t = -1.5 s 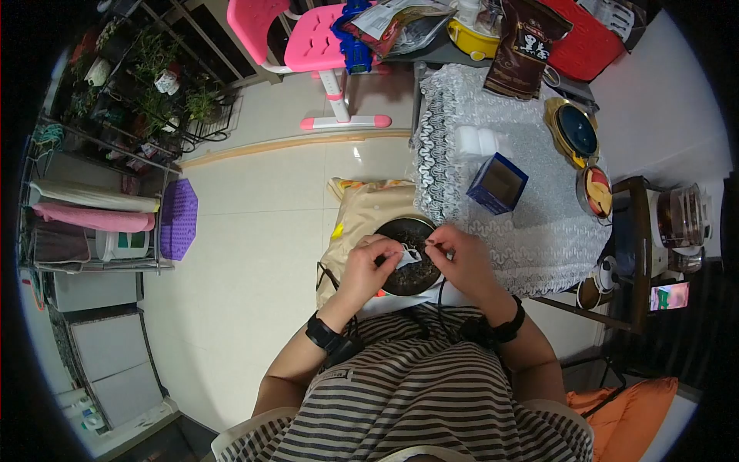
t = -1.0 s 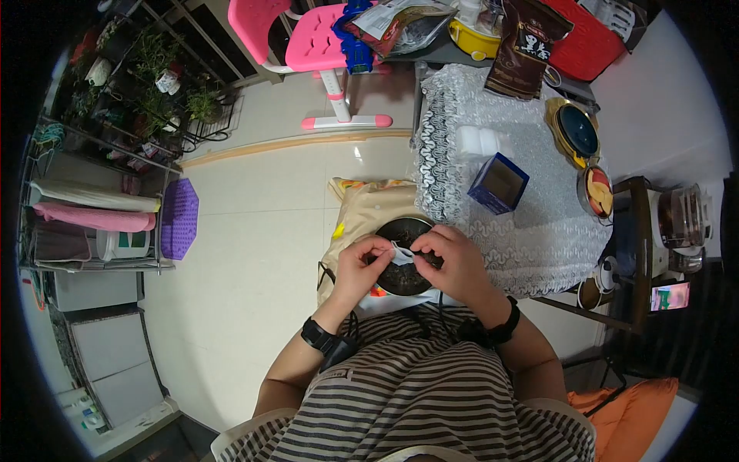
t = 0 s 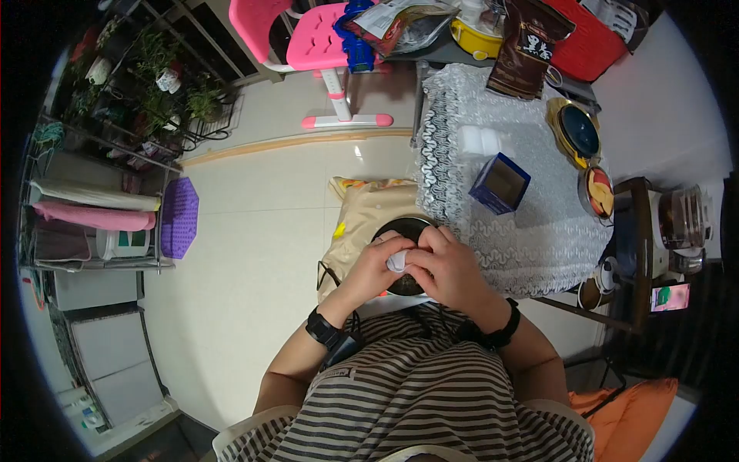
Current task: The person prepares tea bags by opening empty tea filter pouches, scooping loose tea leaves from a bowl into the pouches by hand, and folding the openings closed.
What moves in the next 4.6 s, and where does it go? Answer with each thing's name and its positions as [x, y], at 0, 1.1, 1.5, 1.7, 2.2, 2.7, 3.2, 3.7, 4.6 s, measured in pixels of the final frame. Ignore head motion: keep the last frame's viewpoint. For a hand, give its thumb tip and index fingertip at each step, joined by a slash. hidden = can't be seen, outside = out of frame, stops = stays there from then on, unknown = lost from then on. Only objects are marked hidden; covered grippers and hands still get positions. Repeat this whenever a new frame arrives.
white tea filter pouch: [397, 262] [379, 252] [384, 252] [387, 251] [395, 253] [395, 254] [402, 254] [399, 252] [405, 253]
left hand: [409, 268]/[413, 246] [368, 260]/[379, 237] [374, 261]/[383, 235] [377, 260]/[384, 234] [385, 262]/[393, 238] [387, 263]/[395, 238] [398, 265]/[403, 242] [407, 256]/[404, 240] [411, 261]/[415, 237]
right hand: [411, 270]/[409, 259] [417, 263]/[413, 247] [418, 256]/[418, 249] [420, 249]/[423, 243] [414, 256]/[419, 249] [413, 261]/[418, 242] [420, 244]/[428, 231] [420, 250]/[424, 238] [422, 255]/[423, 241]

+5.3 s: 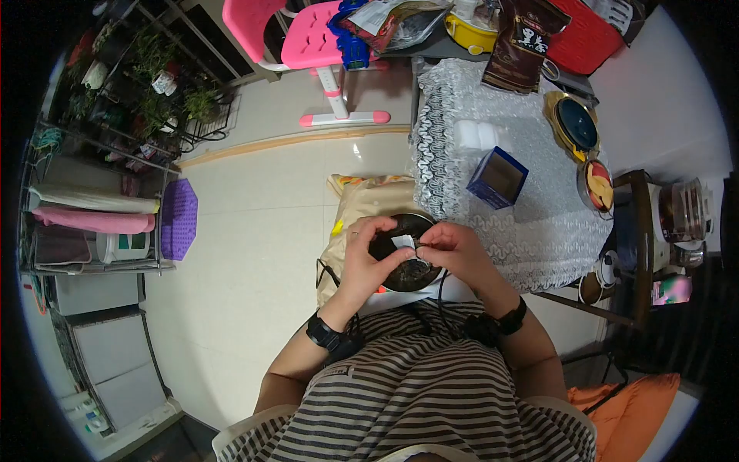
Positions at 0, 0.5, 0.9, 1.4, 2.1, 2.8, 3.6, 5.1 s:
left hand: [404, 248]/[398, 229] [402, 252]/[401, 251] [407, 258]/[406, 255] [404, 254]/[403, 250] [406, 252]/[400, 246] [403, 247]/[402, 247] [402, 245]/[400, 245] [394, 247]/[392, 248]
right hand: [419, 253]/[422, 245] [407, 263]/[416, 247] [415, 250]/[423, 243] [417, 254]/[419, 249] [415, 248]/[418, 246] [415, 251]/[419, 247] [414, 253]/[419, 247] [597, 262]/[601, 254]

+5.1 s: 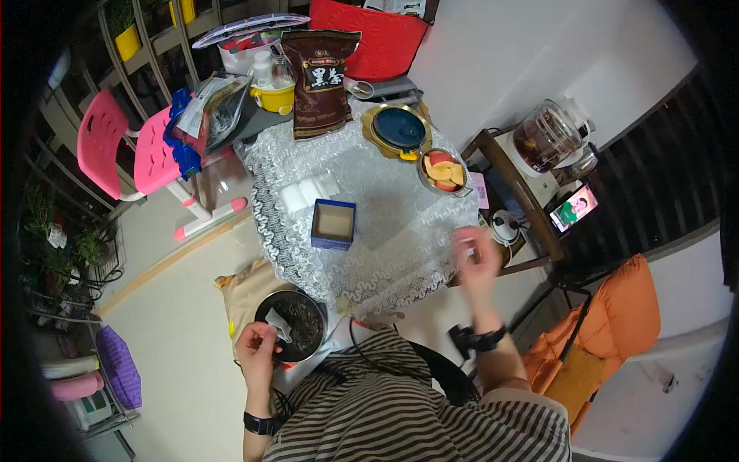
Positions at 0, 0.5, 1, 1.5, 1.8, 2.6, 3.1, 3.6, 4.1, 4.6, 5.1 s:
white tea filter pouch: [278, 325] [285, 323] [281, 324] [271, 323] [271, 338] [278, 341] [253, 339] [255, 338] [270, 328] stops
left hand: [272, 327]/[271, 328] [279, 328]/[278, 328] [276, 328]/[275, 328] [265, 326]/[264, 323] [263, 334]/[264, 330] [293, 349]/[281, 318] [263, 344]/[253, 326] [261, 343]/[251, 326] [271, 337]/[262, 316] [283, 338]/[270, 316] [277, 334]/[263, 315]
right hand: [460, 244]/[459, 236] [575, 214]/[571, 213] [590, 211]/[583, 215] [342, 314]/[332, 304] [285, 345]/[271, 340] [293, 347]/[285, 341] [297, 327]/[288, 317] [295, 327]/[285, 319] [286, 329]/[277, 318] [284, 331]/[274, 315] [299, 328]/[291, 318]

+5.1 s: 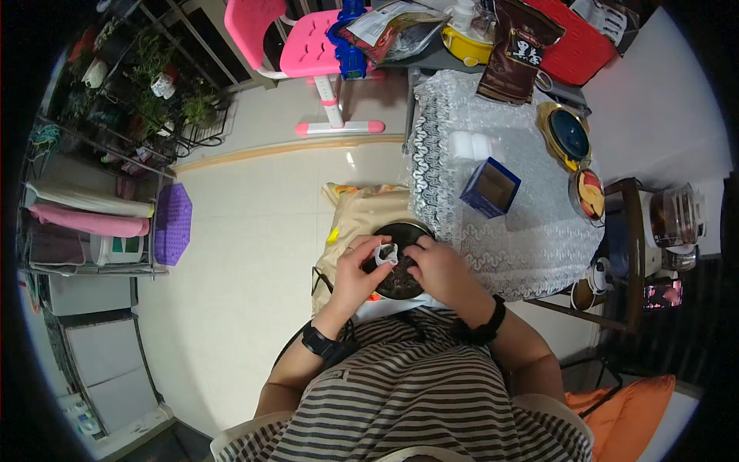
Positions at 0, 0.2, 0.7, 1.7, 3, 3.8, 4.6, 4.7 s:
left hand: [389, 264]/[387, 239] [389, 262]/[387, 237] [380, 265]/[377, 241] [392, 269]/[393, 246] [397, 268]/[394, 244] [376, 256]/[377, 250] stops
right hand: [413, 269]/[411, 256] [404, 273]/[403, 257] [411, 266]/[407, 257] [412, 270]/[405, 254] [400, 258]/[407, 256] [414, 254]/[414, 244] [409, 266]/[404, 256] [415, 268]/[411, 257]

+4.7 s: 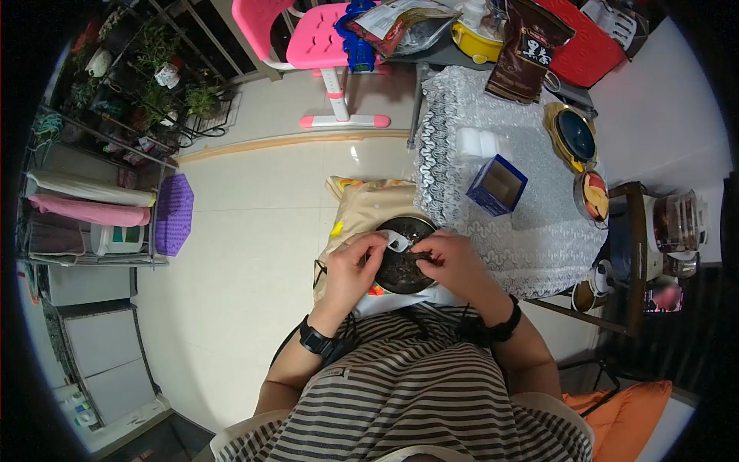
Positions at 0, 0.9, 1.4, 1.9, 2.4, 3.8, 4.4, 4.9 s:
white tea filter pouch: [396, 241] [406, 249] [406, 251] [405, 251] [409, 255] [389, 245] [389, 246] [398, 249]
left hand: [380, 248]/[381, 240] [394, 255]/[397, 245] [393, 253]/[395, 247] [391, 255]/[394, 248] [395, 262]/[400, 255] [373, 246]/[375, 241] [373, 248]/[374, 244] [384, 251]/[388, 245]

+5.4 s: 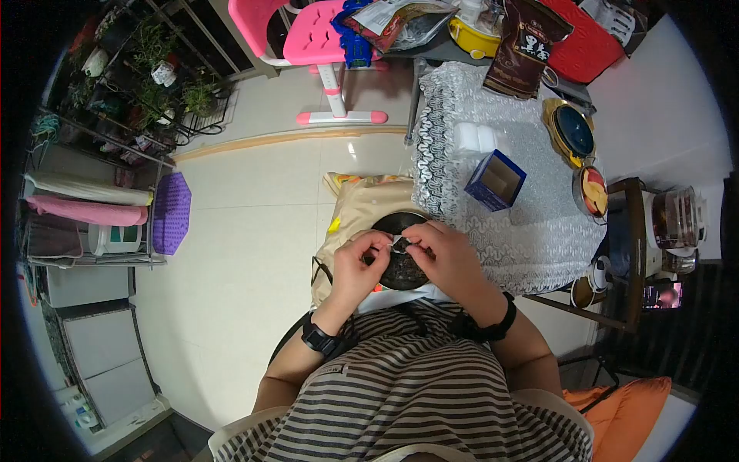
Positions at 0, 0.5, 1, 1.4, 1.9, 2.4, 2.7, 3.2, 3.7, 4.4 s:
white tea filter pouch: [397, 244] [398, 247] [396, 248] [395, 248] [397, 249] [395, 249] [397, 252] [398, 253] [398, 259] [395, 264]
left hand: [386, 247]/[388, 242] [383, 250]/[388, 246] [385, 242]/[401, 230] [383, 238]/[397, 231] [385, 237]/[402, 232] [389, 240]/[401, 233] [389, 239]/[400, 231] [388, 240]/[403, 232] [387, 244]/[405, 240] [384, 248]/[402, 247]
right hand: [412, 248]/[408, 235] [406, 262]/[406, 249] [411, 254]/[411, 241] [412, 264]/[410, 246] [412, 261]/[412, 247] [416, 258]/[415, 246] [413, 262]/[414, 248] [417, 259]/[419, 249] [416, 274]/[422, 262] [416, 271]/[413, 263]

